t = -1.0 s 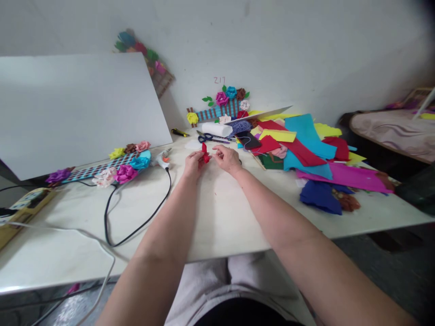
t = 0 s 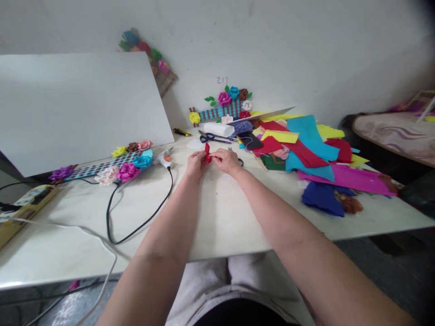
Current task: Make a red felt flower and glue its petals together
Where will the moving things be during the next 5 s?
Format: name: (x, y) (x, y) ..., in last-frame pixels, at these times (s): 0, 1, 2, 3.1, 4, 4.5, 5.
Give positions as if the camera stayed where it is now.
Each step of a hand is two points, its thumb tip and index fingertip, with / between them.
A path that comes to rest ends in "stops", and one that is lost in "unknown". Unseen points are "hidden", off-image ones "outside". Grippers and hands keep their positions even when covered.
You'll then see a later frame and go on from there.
red felt flower: (207, 155) (212, 156) (214, 156) (218, 159) stops
left hand: (207, 152)/(206, 152) (214, 159)/(214, 154) (215, 158)/(215, 154) (222, 162)/(219, 158) (224, 160)/(219, 158) (219, 159)/(217, 158) (218, 161)/(219, 157)
right hand: (213, 157)/(208, 157) (215, 160)/(210, 157) (215, 156)/(212, 156) (217, 156)/(218, 155) (217, 155)/(220, 154) (216, 153)/(219, 155) (216, 158)/(218, 157)

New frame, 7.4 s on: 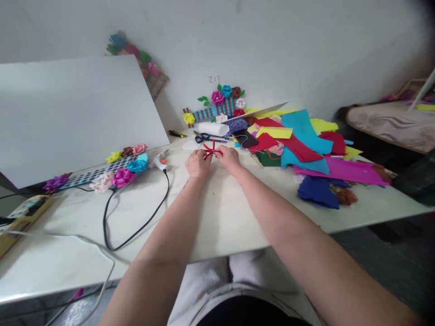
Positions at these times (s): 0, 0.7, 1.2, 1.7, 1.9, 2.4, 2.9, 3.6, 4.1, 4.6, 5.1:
red felt flower: (212, 151) (212, 152) (211, 152) (210, 155) (211, 157) (212, 161) (213, 164) (215, 167) (216, 162) stops
left hand: (210, 154)/(206, 155) (210, 157)/(209, 156) (211, 157)/(211, 156) (202, 155)/(205, 153) (203, 156)/(207, 157) (210, 159)/(208, 162) (212, 163)/(211, 163) (212, 167)/(213, 166) (210, 162)/(212, 161) stops
right hand: (215, 152)/(215, 152) (215, 154)/(215, 154) (215, 152)/(214, 153) (214, 155)/(210, 155) (214, 156)/(210, 156) (214, 161)/(212, 160) (216, 163)/(217, 162) (217, 167)/(218, 165) (216, 160)/(217, 159) (215, 158)/(213, 155) (218, 162)/(209, 156)

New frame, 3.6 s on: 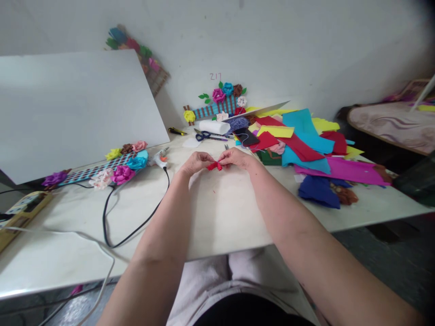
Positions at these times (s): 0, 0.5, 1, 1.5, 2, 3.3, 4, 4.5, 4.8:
red felt flower: (215, 165) (216, 160) (215, 159) (215, 161) (214, 161) (213, 165) (213, 162) (213, 157) (213, 156)
left hand: (213, 165)/(213, 164) (211, 160)/(212, 159) (210, 158)/(213, 158) (209, 161)/(214, 160) (209, 162)/(214, 161) (208, 163)/(215, 162) (209, 160)/(213, 158) (206, 151)/(205, 148) (210, 158)/(211, 150)
right hand: (218, 165)/(219, 163) (216, 158)/(217, 157) (216, 156)/(214, 154) (218, 160)/(210, 154) (219, 160)/(214, 159) (218, 161)/(216, 161) (217, 158)/(215, 159) (218, 154)/(214, 153) (217, 153)/(213, 150)

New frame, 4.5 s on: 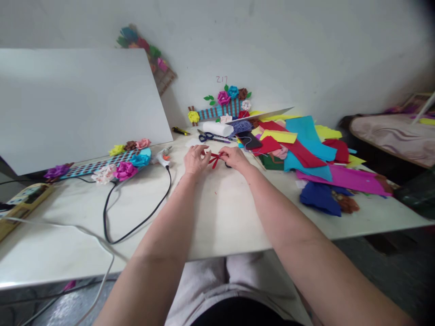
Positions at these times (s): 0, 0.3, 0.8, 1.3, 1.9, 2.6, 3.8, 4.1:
left hand: (209, 152)/(208, 149) (213, 159)/(214, 151) (210, 159)/(214, 151) (208, 159)/(214, 154) stops

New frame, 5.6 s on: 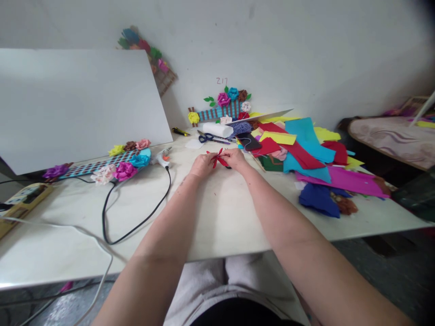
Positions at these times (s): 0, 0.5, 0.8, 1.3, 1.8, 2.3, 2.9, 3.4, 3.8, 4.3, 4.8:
red felt flower: (218, 158) (218, 158) (218, 159) (215, 157) (215, 153) (214, 155) (214, 159) (208, 151) stops
left hand: (213, 159)/(218, 156) (214, 160)/(219, 156) (213, 159)/(217, 156) (209, 159)/(216, 153) (210, 156)/(211, 153) (209, 158)/(212, 157) (210, 160)/(214, 161) (211, 154)/(209, 155) (209, 155)/(210, 155) stops
right hand: (221, 157)/(216, 156) (220, 157)/(217, 157) (219, 158)/(215, 159) (217, 155)/(215, 157) (218, 154)/(214, 154) (219, 155)/(215, 155) (217, 158)/(215, 159) (225, 145)/(222, 149) (218, 152)/(214, 150) (213, 154)/(209, 154) (215, 152)/(213, 154)

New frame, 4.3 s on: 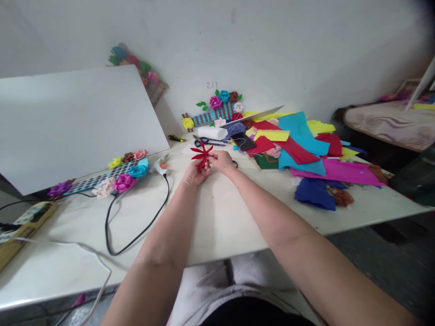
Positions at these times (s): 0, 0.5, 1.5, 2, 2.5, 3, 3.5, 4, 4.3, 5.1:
red felt flower: (203, 154) (206, 153) (209, 155) (203, 159) (202, 158) (206, 156) (208, 156) (208, 161) (208, 163) (206, 160)
left hand: (204, 158)/(207, 159) (206, 157)/(208, 158) (200, 150)/(204, 154) (203, 156)/(202, 157) (200, 156)/(199, 155) (206, 156)/(204, 155) (199, 150)/(206, 154) (202, 155)/(206, 156) (207, 160)/(208, 155) (207, 159)/(205, 156)
right hand: (209, 157)/(205, 158) (210, 155)/(208, 157) (215, 156)/(214, 158) (212, 160)/(206, 154) (208, 159)/(206, 156) (211, 154)/(212, 152) (214, 152)/(216, 152) (214, 156)/(215, 156) (215, 159)/(214, 157) (217, 154)/(214, 153)

